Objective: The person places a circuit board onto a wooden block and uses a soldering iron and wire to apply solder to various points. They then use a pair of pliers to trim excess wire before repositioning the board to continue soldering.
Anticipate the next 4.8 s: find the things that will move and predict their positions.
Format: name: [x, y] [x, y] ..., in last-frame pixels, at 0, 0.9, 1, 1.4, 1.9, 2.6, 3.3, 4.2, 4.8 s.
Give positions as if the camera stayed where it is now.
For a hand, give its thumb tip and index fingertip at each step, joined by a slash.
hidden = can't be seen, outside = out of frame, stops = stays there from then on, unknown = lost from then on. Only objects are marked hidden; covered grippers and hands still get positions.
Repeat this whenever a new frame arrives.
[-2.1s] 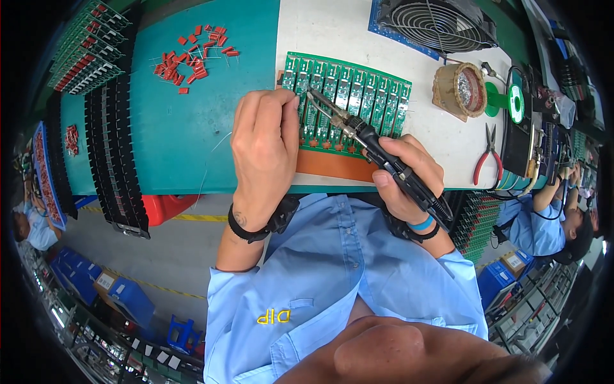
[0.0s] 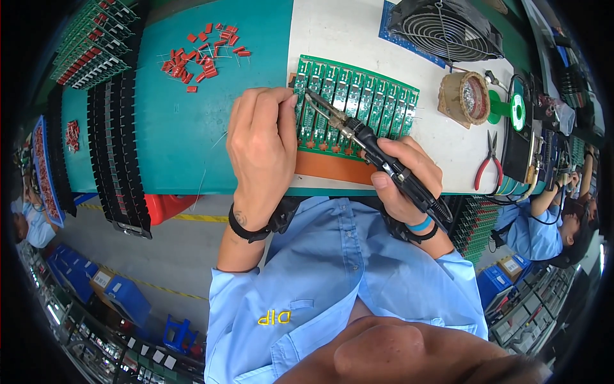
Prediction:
black soldering iron: [377, 156] [404, 163] [409, 164] [484, 153] [478, 137] [448, 162] [466, 182] [462, 170] [460, 177]
solder wire: [223, 137] [248, 139] [245, 136] [236, 137] [234, 137] [297, 204] [274, 178] [294, 186] [257, 209]
green circuit board panel: [354, 108] [354, 108] [354, 108] [354, 108] [354, 108] [354, 108] [354, 108] [354, 109] [342, 102]
flat orange wooden block: [333, 168] [333, 168] [333, 168] [333, 168] [333, 168] [333, 168] [333, 168] [363, 172] [304, 143]
left hand: [289, 100]/[288, 96] [297, 132]/[302, 117] [301, 130]/[306, 115] [304, 117]/[308, 109] [305, 111]/[303, 114] [408, 207]/[405, 202] [363, 135]/[366, 132] [378, 175]/[375, 144] [332, 179]/[309, 152]
right hand: [370, 177]/[380, 138] [401, 187]/[409, 149] [412, 185]/[418, 150] [482, 161]/[490, 143] [473, 145]/[481, 126] [421, 179]/[450, 155] [466, 204]/[471, 174] [469, 189]/[466, 159] [466, 198]/[466, 168]

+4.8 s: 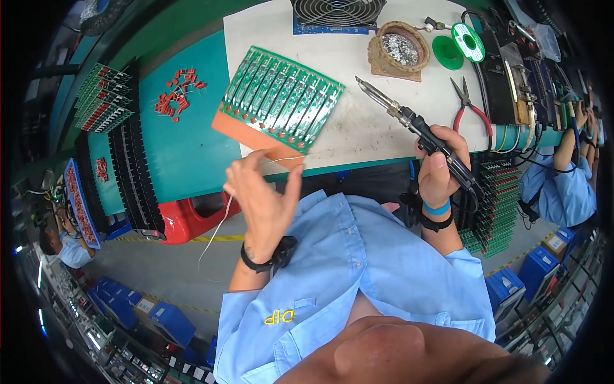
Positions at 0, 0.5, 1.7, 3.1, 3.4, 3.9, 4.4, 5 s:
black soldering iron: [423, 133] [419, 142] [382, 179] [378, 182] [378, 182] [444, 96] [387, 160] [382, 160]
solder wire: [230, 200] [188, 198] [304, 162] [307, 159] [307, 159] [286, 151] [290, 149] [299, 146]
flat orange wooden block: [254, 139] [241, 103] stops
left hand: [298, 168]/[262, 146] [232, 158]/[204, 150] [299, 173]/[296, 171] [300, 168]/[298, 168] [300, 168]/[298, 168] [279, 165]/[276, 165] [282, 158]/[281, 155] [291, 155]/[291, 153]
right hand: [433, 154]/[432, 123] [430, 172]/[430, 136] [390, 203]/[392, 172] [381, 207]/[388, 176] [383, 206]/[390, 177] [445, 120]/[449, 97] [396, 178]/[398, 153] [390, 181]/[392, 153]

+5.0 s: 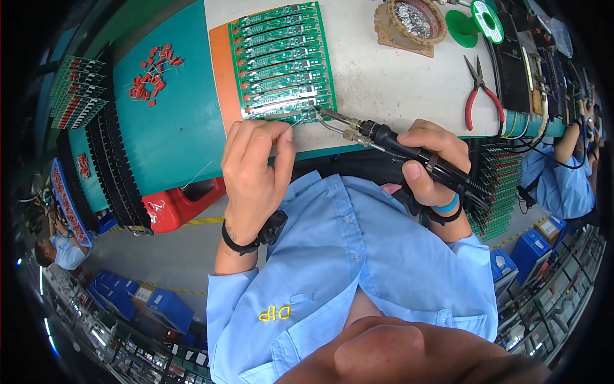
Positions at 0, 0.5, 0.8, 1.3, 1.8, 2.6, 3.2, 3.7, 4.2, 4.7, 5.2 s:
black soldering iron: [391, 143] [393, 142] [395, 134] [400, 139] [394, 141] [393, 126] [391, 127] [398, 119] [391, 113] [392, 108] [393, 104]
solder wire: [293, 125] [293, 124] [292, 117] [295, 128] [299, 125] [289, 104] [288, 104] [286, 103] [292, 96] [292, 95] [286, 86]
left hand: [283, 136]/[283, 133] [282, 135]/[282, 132] [282, 128]/[282, 124] [285, 141]/[284, 137] [289, 136]/[289, 132] [283, 118]/[282, 113] unknown
right hand: [401, 168]/[402, 135] [405, 168]/[406, 135] [402, 156]/[407, 127] [411, 159]/[413, 131] [402, 161]/[404, 132] [401, 147]/[405, 118] [400, 150]/[402, 120] [408, 144]/[410, 113] [402, 136]/[400, 107] unknown

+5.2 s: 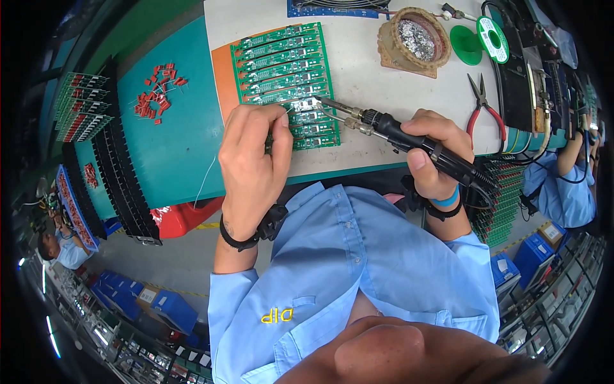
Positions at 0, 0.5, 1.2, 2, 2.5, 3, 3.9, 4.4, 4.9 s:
black soldering iron: [393, 132] [388, 128] [458, 95] [386, 117] [385, 118] [386, 118] [391, 106] stops
solder wire: [290, 110] [253, 129] [201, 160] [216, 149] [216, 148] [216, 148] [211, 139] [213, 127] hidden
right hand: [407, 156]/[407, 123] [397, 147]/[400, 119] [464, 122]/[467, 98] [397, 138]/[399, 110] [395, 139]/[399, 110] [398, 140]/[402, 110] [404, 119]/[398, 97] [399, 119]/[397, 95] [397, 123]/[395, 96]

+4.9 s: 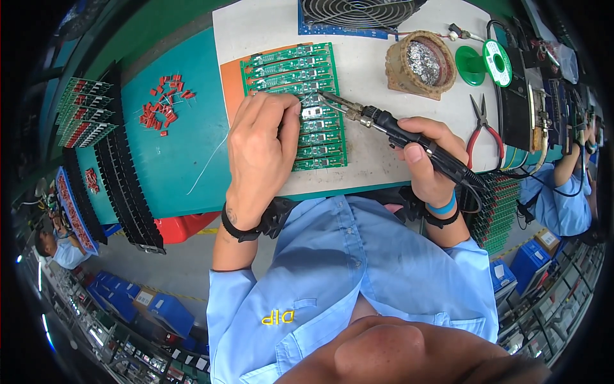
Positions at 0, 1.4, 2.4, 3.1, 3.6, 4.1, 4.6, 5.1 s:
black soldering iron: [393, 129] [452, 126] [390, 148] [465, 115] [460, 122] [452, 123] [457, 142] [427, 154]
solder wire: hidden [222, 158] [227, 151] [168, 152] [174, 129] [167, 133] [180, 135] [200, 113]
green circuit board panel: [295, 105] [295, 105] [295, 105] [295, 105] [300, 106] [299, 107] [309, 119] [309, 119]
flat orange wooden block: [232, 94] [232, 94] [232, 94] [232, 94] [254, 144] [251, 143] [253, 78] [253, 78]
right hand: [403, 147]/[401, 119] [447, 155]/[456, 125] [391, 169]/[397, 140] [458, 127]/[468, 110] [453, 132]/[465, 113] [446, 138]/[457, 117] [467, 155]/[464, 130] [434, 183]/[428, 147]

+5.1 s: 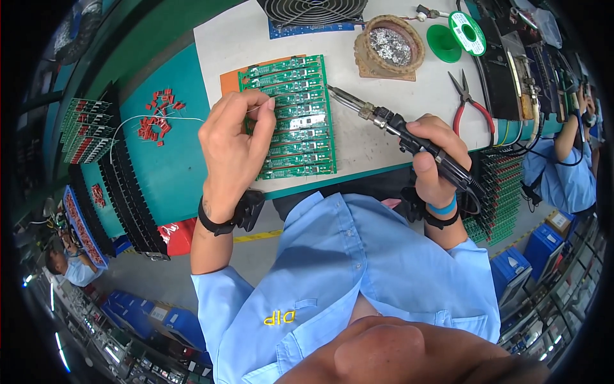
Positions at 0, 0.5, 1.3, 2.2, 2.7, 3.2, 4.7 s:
black soldering iron: [405, 132] [385, 128] [376, 123] [389, 117] [382, 113] [381, 113] [379, 103]
solder wire: [187, 119] [198, 108] [208, 102] [198, 82] [206, 85] [209, 87] [209, 72]
left hand: [269, 104]/[264, 104] [275, 111]/[273, 113] [282, 107]/[281, 107] [268, 98]/[266, 96] [277, 102]/[275, 98] [278, 104]/[276, 101] [276, 88]/[276, 83]
right hand: [415, 160]/[407, 127] [390, 150]/[392, 121] [382, 144]/[384, 118] [392, 136]/[395, 110] [385, 133]/[386, 107] [383, 134]/[387, 107] [382, 123]/[386, 98]

